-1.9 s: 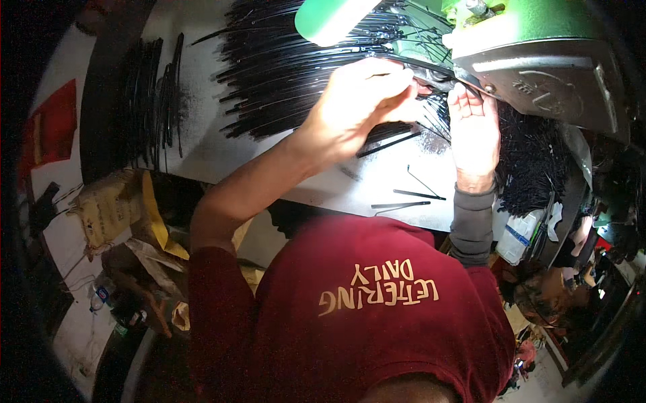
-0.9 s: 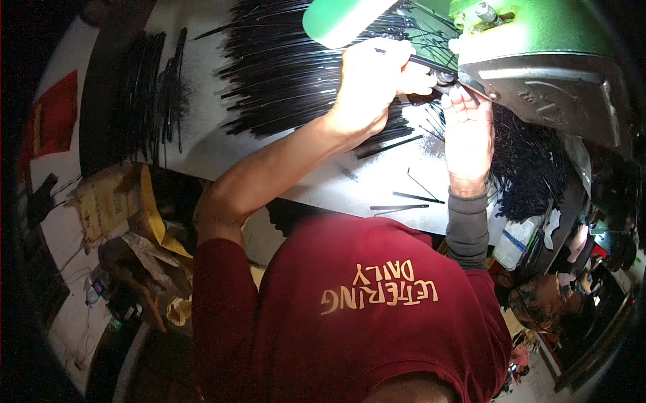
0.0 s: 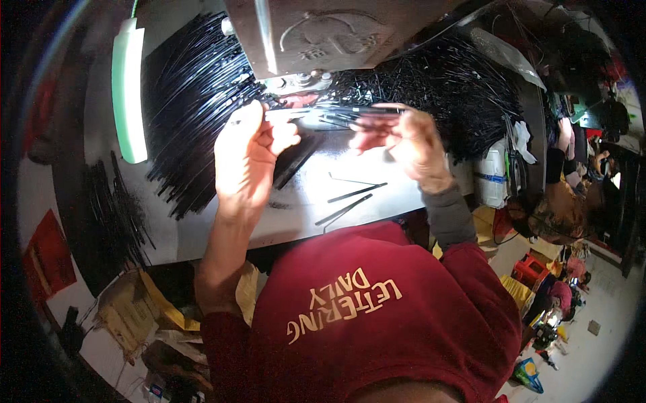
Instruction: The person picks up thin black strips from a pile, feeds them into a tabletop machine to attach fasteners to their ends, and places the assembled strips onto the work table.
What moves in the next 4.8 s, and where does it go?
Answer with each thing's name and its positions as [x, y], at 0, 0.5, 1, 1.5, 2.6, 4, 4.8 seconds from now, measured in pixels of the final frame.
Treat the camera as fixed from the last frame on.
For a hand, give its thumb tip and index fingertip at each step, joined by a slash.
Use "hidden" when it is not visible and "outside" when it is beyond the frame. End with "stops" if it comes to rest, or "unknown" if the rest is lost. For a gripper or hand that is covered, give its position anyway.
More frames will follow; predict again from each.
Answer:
long black folding rib assembly: [328, 114] [302, 172] [277, 192] [281, 167] [286, 164] [297, 152] [298, 147]
thin black wire link: hidden hidden hidden [350, 158] [361, 154] [315, 189] [320, 191]
left hand: [249, 114]/[263, 106] [255, 145]/[267, 139] [232, 143]/[245, 149] [285, 115]/[292, 109] [302, 98]/[296, 74] [313, 98]/[307, 81] [315, 81]/[310, 83]
right hand: [407, 113]/[369, 116] [454, 81]/[459, 72] [432, 79]/[429, 72] [312, 111]/[306, 107] [328, 86]/[315, 88] [307, 144]/[306, 169] [317, 138]/[307, 147]

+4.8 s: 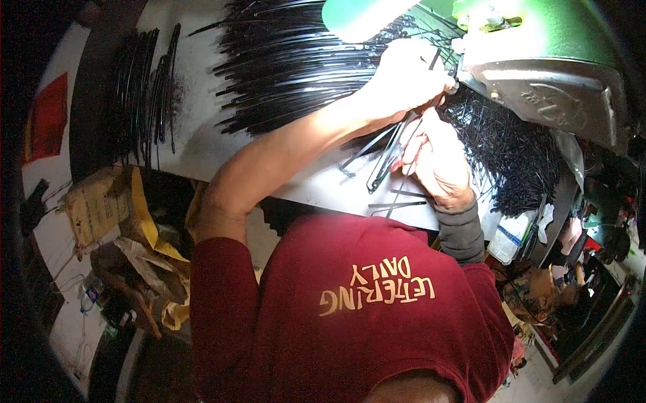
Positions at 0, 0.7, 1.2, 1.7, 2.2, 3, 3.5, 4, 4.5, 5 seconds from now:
long black folding rib assembly: [402, 129] [284, 89] hidden hidden hidden hidden hidden hidden hidden hidden
long black folding rib assembly: hidden hidden hidden [413, 100] [414, 80] [429, 88] [435, 84] [439, 82] [440, 80] [445, 80]
left hand: [454, 85]/[446, 83] [315, 32]/[315, 35] [384, 167]/[377, 163] [380, 137]/[409, 104] [390, 92]/[407, 77] [410, 102]/[443, 73] [417, 88]/[440, 72] [421, 90]/[445, 73] [431, 102]/[433, 89] [425, 96]/[441, 82]
right hand: [430, 134]/[412, 134] [445, 138]/[444, 129] [435, 137]/[434, 129] [439, 116]/[437, 111] [425, 97]/[423, 90] [444, 95]/[432, 89] [458, 97]/[438, 80] [458, 98]/[445, 88] [457, 98]/[443, 88] [450, 90]/[438, 89]

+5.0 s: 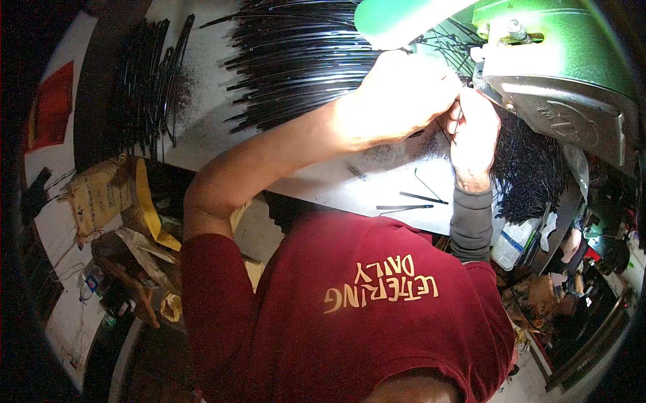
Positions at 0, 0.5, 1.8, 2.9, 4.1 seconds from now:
dark-handled pliers: hidden hidden hidden [541, 245] [473, 169]
left hand: [440, 100]/[456, 88] [444, 89]/[442, 96] [407, 130]/[414, 124] [454, 152]/[453, 158] [461, 154]/[454, 166]
right hand: [463, 95]/[451, 94] [464, 108]/[455, 109] [479, 180]/[484, 173] [546, 249]/[542, 245] [473, 188]/[486, 159]

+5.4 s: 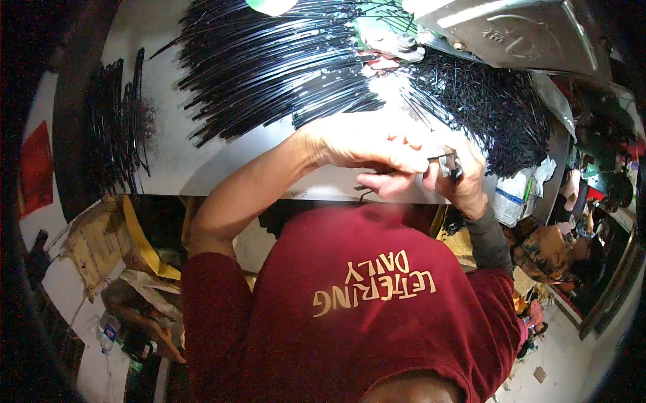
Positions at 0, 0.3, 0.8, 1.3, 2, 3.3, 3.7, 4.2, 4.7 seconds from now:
dark-handled pliers: [450, 164] [436, 147] [552, 174] hidden hidden hidden hidden hidden hidden
thin hooked wire: [415, 161] [415, 161] [415, 161] [415, 161] [413, 99] [399, 68] [398, 68] [394, 67] [391, 70]
long black folding rib assembly: hidden hidden hidden hidden [399, 74] [392, 57] stops
left hand: [423, 176]/[419, 192] [406, 116]/[410, 126] [417, 109]/[419, 113] [411, 92]/[416, 101] [394, 78]/[397, 88] [384, 76]/[387, 63] [381, 72]/[395, 60] [380, 73]/[391, 58] [384, 82]/[385, 63]
right hand: [432, 161]/[436, 142] [445, 166]/[451, 152] [542, 178]/[548, 186] [447, 153]/[447, 143] [417, 117]/[414, 106] [396, 93]/[397, 80] [396, 91]/[396, 79] [396, 89]/[396, 80] [390, 86]/[387, 79]

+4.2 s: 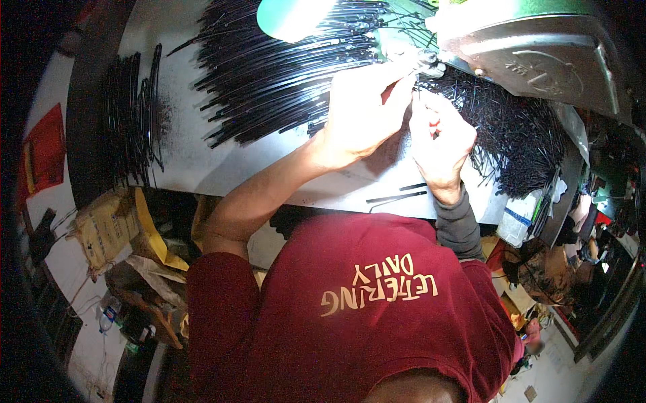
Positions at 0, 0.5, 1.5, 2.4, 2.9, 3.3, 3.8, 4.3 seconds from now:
long black folding rib assembly: [415, 73] [412, 75] [411, 76] [426, 66] [435, 66] [432, 65] [430, 65] [427, 60]
left hand: [403, 89]/[415, 75] [406, 99]/[409, 80] [406, 100]/[411, 83] [412, 83]/[424, 71] [420, 104]/[429, 88] [410, 101]/[426, 81] [407, 89]/[429, 67] [404, 75]/[426, 64]
right hand: [418, 106]/[418, 97] [411, 103]/[410, 95] [418, 97]/[412, 93] [430, 78]/[425, 74] [434, 79]/[424, 78] [437, 81]/[424, 79] [435, 78]/[422, 74] [429, 76]/[417, 69]

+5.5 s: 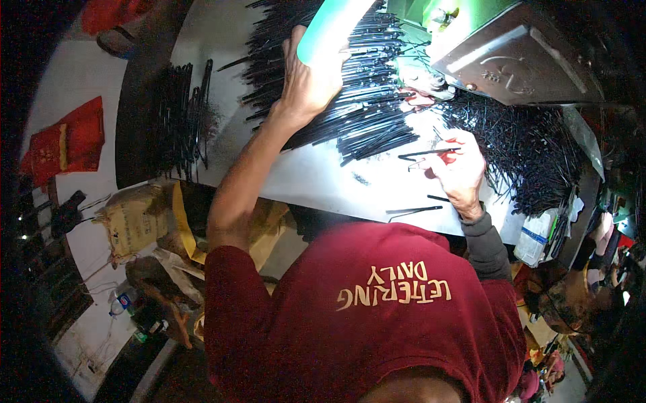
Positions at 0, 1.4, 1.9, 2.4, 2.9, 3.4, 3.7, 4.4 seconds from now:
short black strip with wire: [429, 153] [436, 119] [436, 119] [445, 115] [453, 108] [452, 108] [440, 114] [436, 113]
long black folding rib assembly: hidden [416, 86] [419, 87] [433, 85] [438, 82] [431, 85] [412, 89] [408, 108]
left hand: [342, 53]/[342, 45] [407, 95]/[417, 76] [405, 97]/[419, 77] [420, 96]/[432, 79] [428, 107]/[434, 75] [418, 106]/[429, 77] [399, 111]/[407, 89] [378, 109]/[379, 113]
right hand: [433, 155]/[442, 138] [426, 110]/[423, 107] [428, 110]/[422, 106] [439, 107]/[434, 101] [442, 108]/[433, 102] [440, 105]/[432, 105] [441, 110]/[431, 107] [451, 116]/[433, 104]

